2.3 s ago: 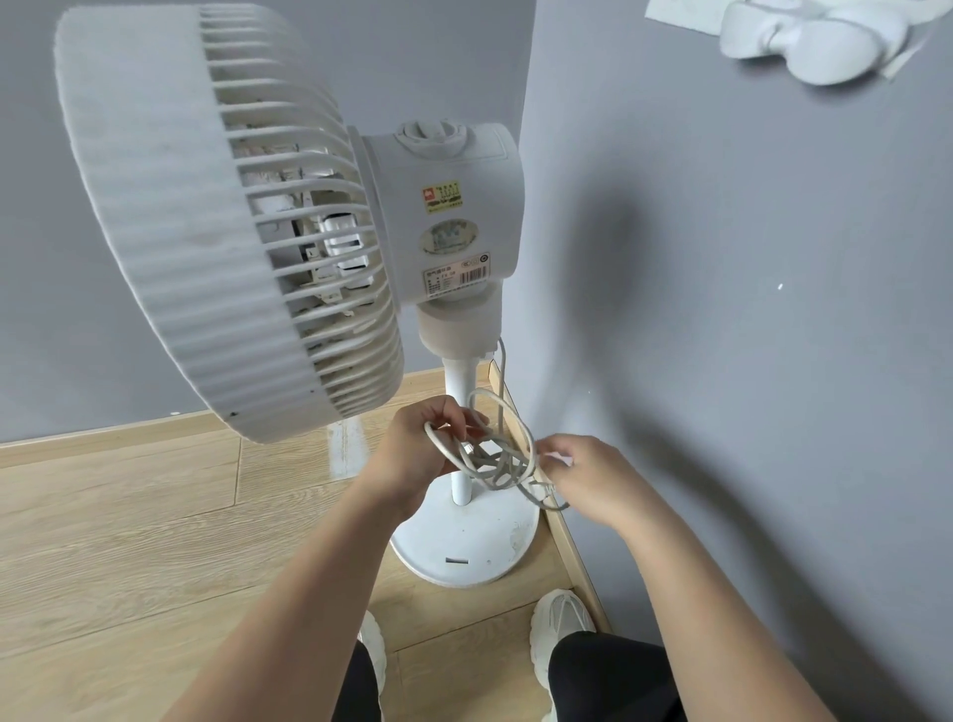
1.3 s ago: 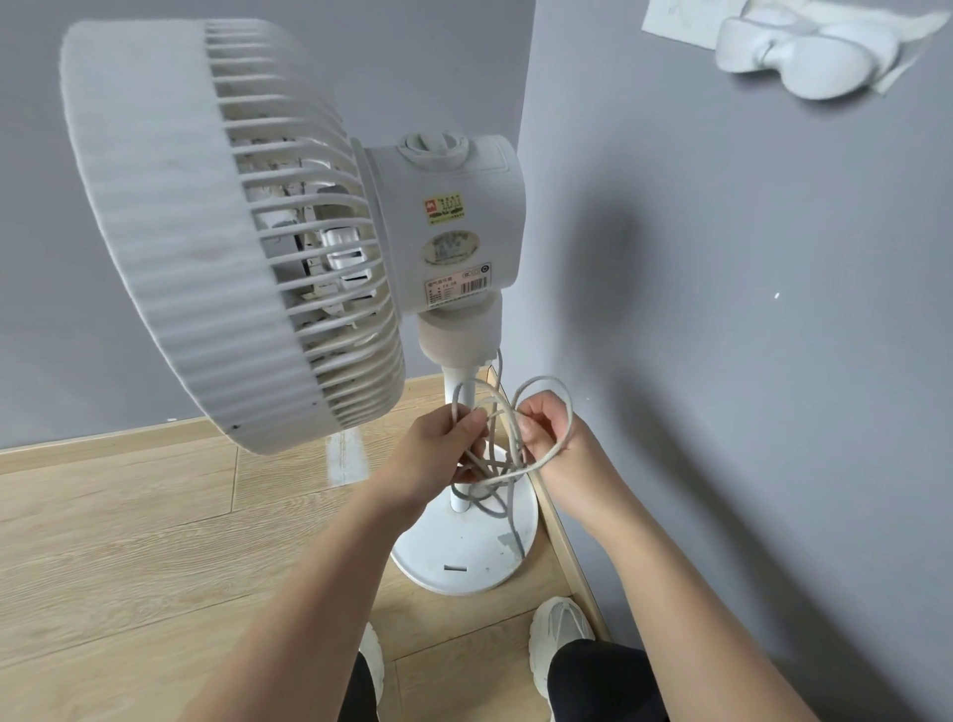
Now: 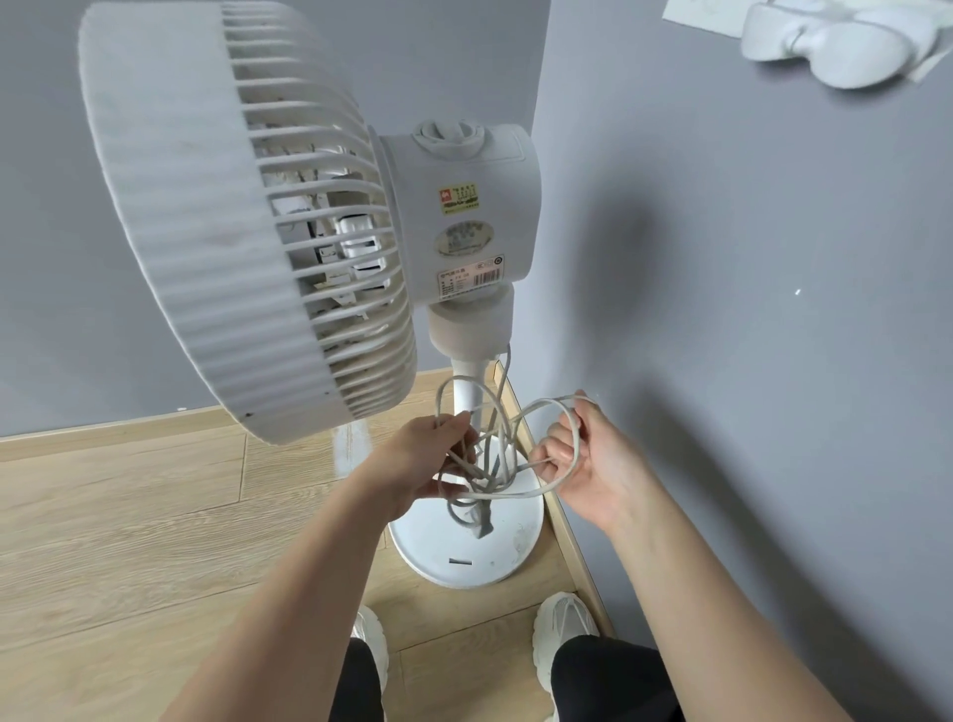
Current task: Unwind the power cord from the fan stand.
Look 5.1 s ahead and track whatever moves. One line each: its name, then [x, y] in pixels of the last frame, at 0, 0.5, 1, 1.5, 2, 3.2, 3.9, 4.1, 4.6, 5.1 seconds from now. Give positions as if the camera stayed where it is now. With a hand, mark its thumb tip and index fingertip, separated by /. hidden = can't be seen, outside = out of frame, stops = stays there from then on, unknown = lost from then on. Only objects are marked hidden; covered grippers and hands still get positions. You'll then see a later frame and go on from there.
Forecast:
white power cord: [499, 459] [521, 461] [493, 442] [478, 442] [496, 441] [489, 478] [505, 502] [514, 486] [528, 483] [525, 470]
left hand: [471, 413]/[477, 442] [509, 482]/[507, 469] [474, 443]/[481, 444] [458, 438]/[465, 439] [454, 435]/[464, 435] [448, 394]/[442, 409] [465, 445]/[469, 414] [464, 423]/[463, 445] [401, 435]/[423, 421] [428, 462]/[430, 477]
right hand: [570, 394]/[576, 424] [586, 407]/[608, 430] [545, 396]/[565, 428] [547, 422]/[541, 451] [542, 444]/[526, 418] [527, 474]/[507, 460] [522, 472]/[517, 486] [527, 453]/[520, 466] [574, 438]/[556, 441] [566, 419]/[554, 414]

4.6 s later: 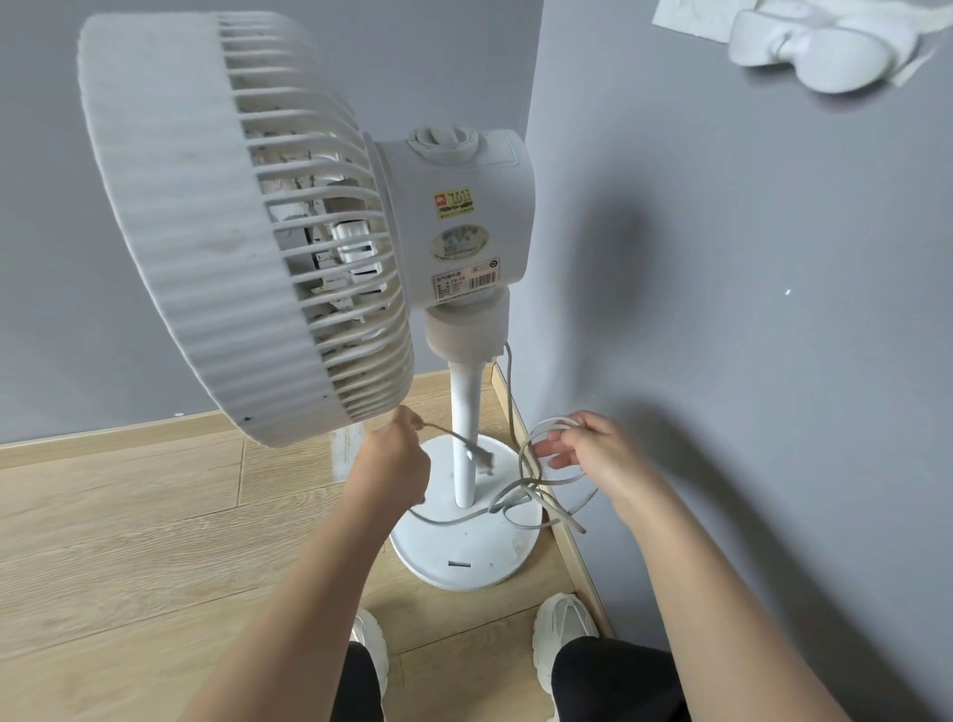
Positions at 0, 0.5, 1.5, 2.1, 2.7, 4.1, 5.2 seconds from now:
white power cord: [526, 484] [522, 471] [502, 441] [493, 430] [487, 435] [471, 459] [478, 454]
left hand: [398, 438]/[420, 424] [426, 464]/[428, 479] [468, 440]/[482, 441] [456, 427]/[472, 418] [428, 435]/[455, 426] [431, 419]/[442, 427] [415, 443]/[437, 441]
right hand: [571, 439]/[553, 442] [562, 420]/[550, 415] [553, 395]/[546, 388] [508, 438]/[499, 429] [508, 452]/[511, 453] [502, 479]/[500, 469] [589, 422]/[567, 383]

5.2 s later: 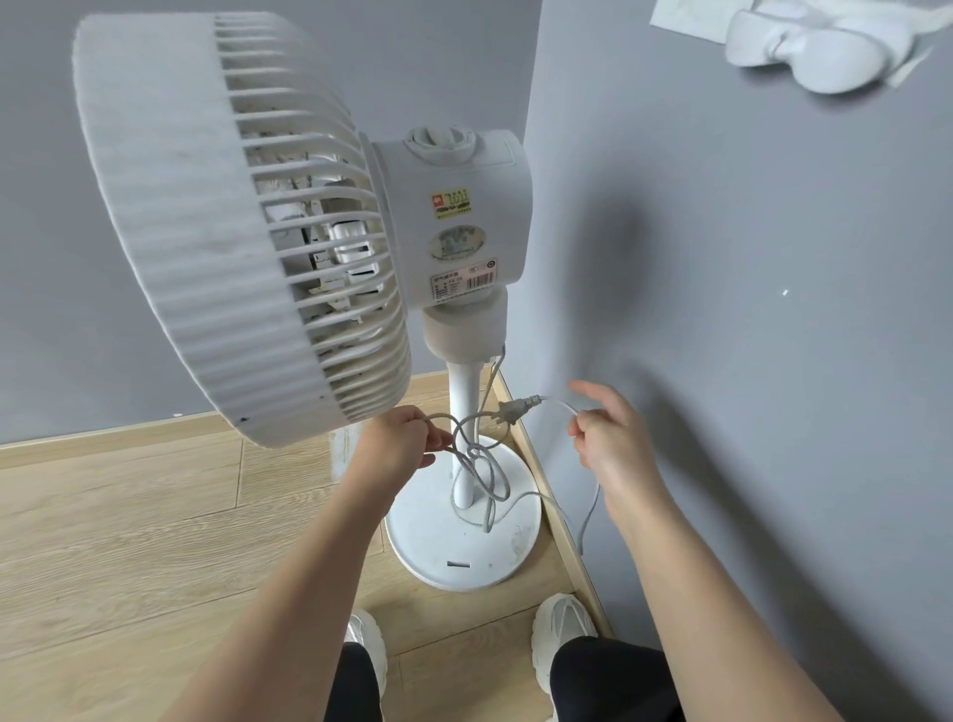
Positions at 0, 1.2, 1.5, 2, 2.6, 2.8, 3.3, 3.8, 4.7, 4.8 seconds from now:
white power cord: [476, 454] [467, 501] [451, 465] [448, 495] [446, 450] [465, 478] [444, 510] [472, 502] [508, 451] [508, 448]
left hand: [413, 444]/[435, 441] [426, 457]/[454, 457] [418, 435]/[429, 440] [403, 442]/[425, 451] [426, 448]/[411, 469] [436, 527]/[419, 492] [444, 455]/[459, 480] [478, 478]/[467, 522] [383, 474]/[377, 496] [358, 468]/[364, 494]
right hand: [587, 422]/[565, 383] [494, 462]/[488, 480] [532, 462]/[525, 471] [566, 397]/[561, 403] [587, 391]/[573, 408] [585, 403]/[580, 420] [541, 429]/[533, 410] [476, 448]/[469, 461] [639, 382]/[623, 387] [641, 379]/[625, 384]

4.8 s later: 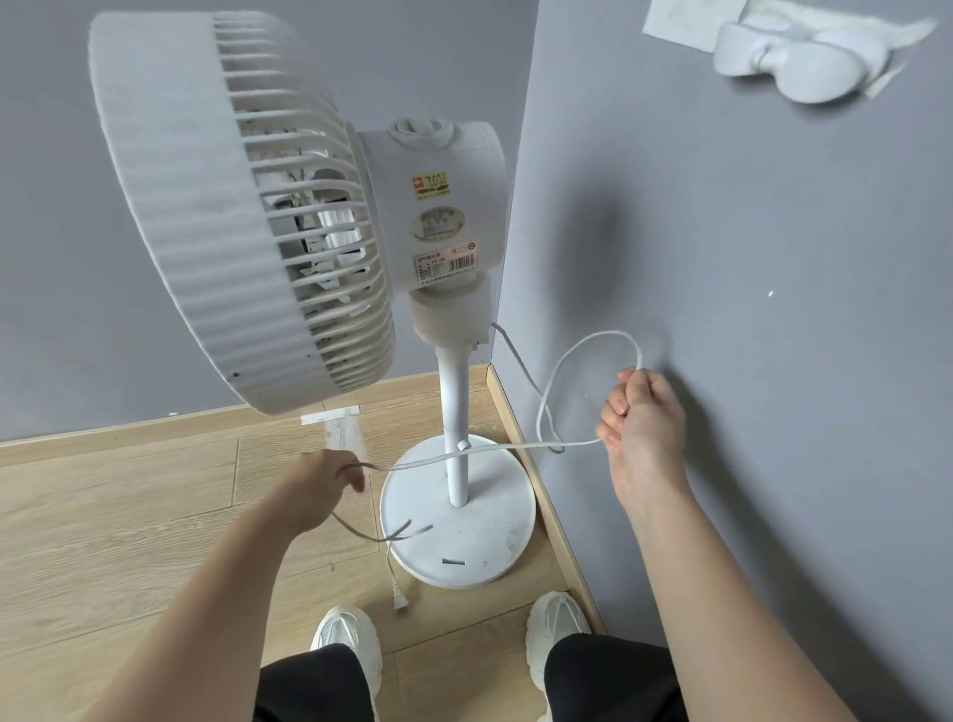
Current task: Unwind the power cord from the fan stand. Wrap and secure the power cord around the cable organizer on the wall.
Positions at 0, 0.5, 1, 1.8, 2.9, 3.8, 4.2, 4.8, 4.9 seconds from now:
white power cord: [503, 445] [528, 479] [532, 487] [544, 449] [643, 208] [665, 182] [714, 279] [689, 144] [684, 147]
left hand: [355, 465]/[361, 490] [459, 442]/[471, 445] [527, 451]/[540, 457] [481, 446]/[515, 462] [593, 180]/[602, 208] [620, 225]/[625, 228] [802, 106]/[802, 150] [772, 181]/[772, 199] [699, 230]/[723, 220]
right hand: [633, 377]/[618, 382] [584, 370]/[568, 401] [605, 399]/[592, 423] [604, 338]/[581, 348] outside outside outside [787, 49]/[738, 74] [790, 54]/[733, 74]

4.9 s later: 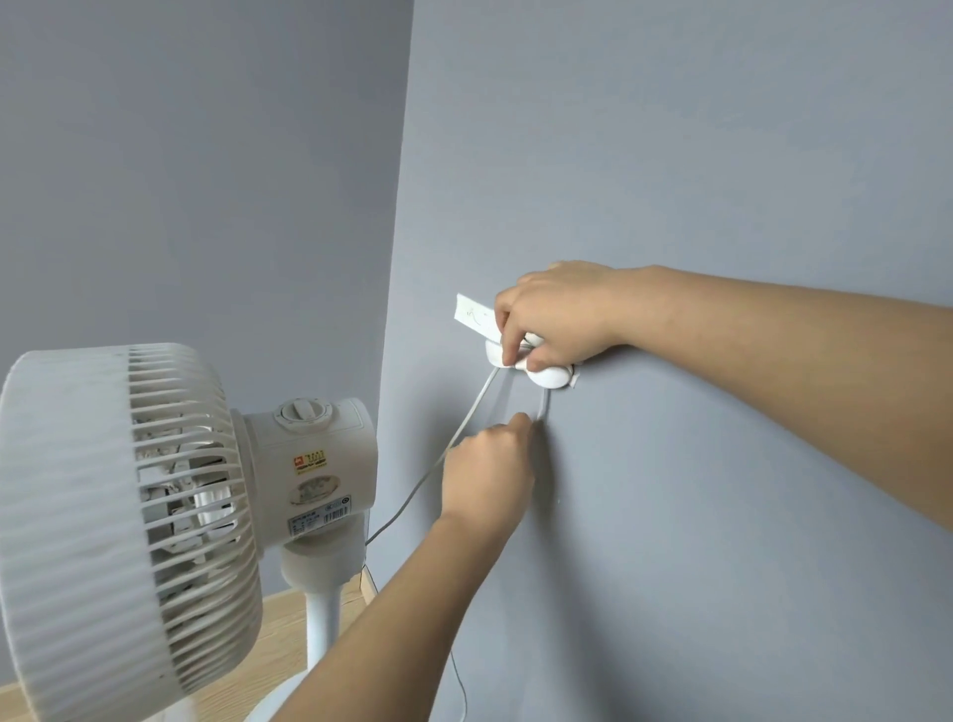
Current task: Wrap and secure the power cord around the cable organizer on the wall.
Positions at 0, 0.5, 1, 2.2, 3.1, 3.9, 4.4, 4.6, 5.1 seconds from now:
white power cord: [479, 406] [488, 383] [483, 394] [536, 366] [489, 389] [490, 400] [491, 387] [490, 385] [499, 373]
left hand: [504, 456]/[514, 452] [466, 382]/[467, 401] [478, 306]/[477, 333] [524, 382]/[531, 400] [505, 482]/[520, 460] [445, 417]/[452, 437] [442, 393]/[444, 415] [440, 386]/[442, 408] [466, 345]/[463, 361]
right hand: [523, 364]/[498, 367] [519, 360]/[500, 359] [522, 361]/[497, 363] [537, 313]/[537, 330] [532, 350]/[517, 342] [510, 348]/[506, 352] [517, 347]/[485, 347] [515, 339]/[491, 351] [527, 341]/[532, 353]

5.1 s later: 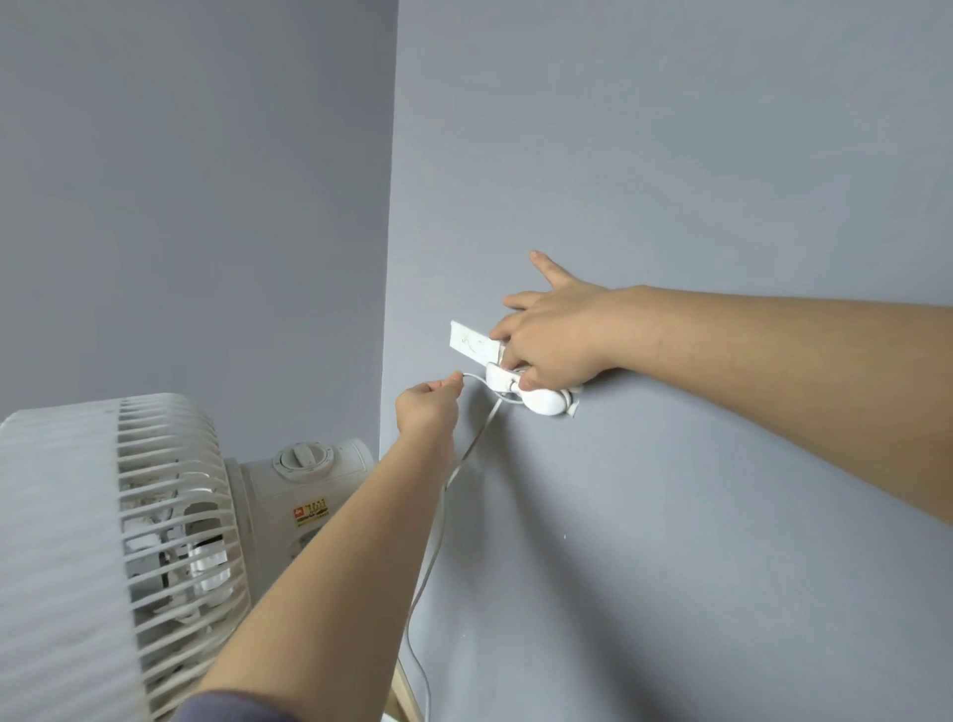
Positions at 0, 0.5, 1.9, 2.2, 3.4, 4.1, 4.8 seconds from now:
white power cord: [496, 402] [493, 407] [543, 396] [554, 389] [515, 431] [490, 418] [487, 424]
left hand: [461, 374]/[459, 391] [458, 340]/[465, 354] [540, 422]/[564, 438] [549, 427]/[575, 447] [503, 445]/[488, 478] [477, 377]/[477, 392] [451, 397]/[465, 412]
right hand: [523, 369]/[529, 380] [516, 374]/[536, 376] [541, 330]/[546, 342] [544, 334]/[547, 348] [513, 391]/[521, 376] [516, 386]/[502, 383] [516, 387]/[481, 361]

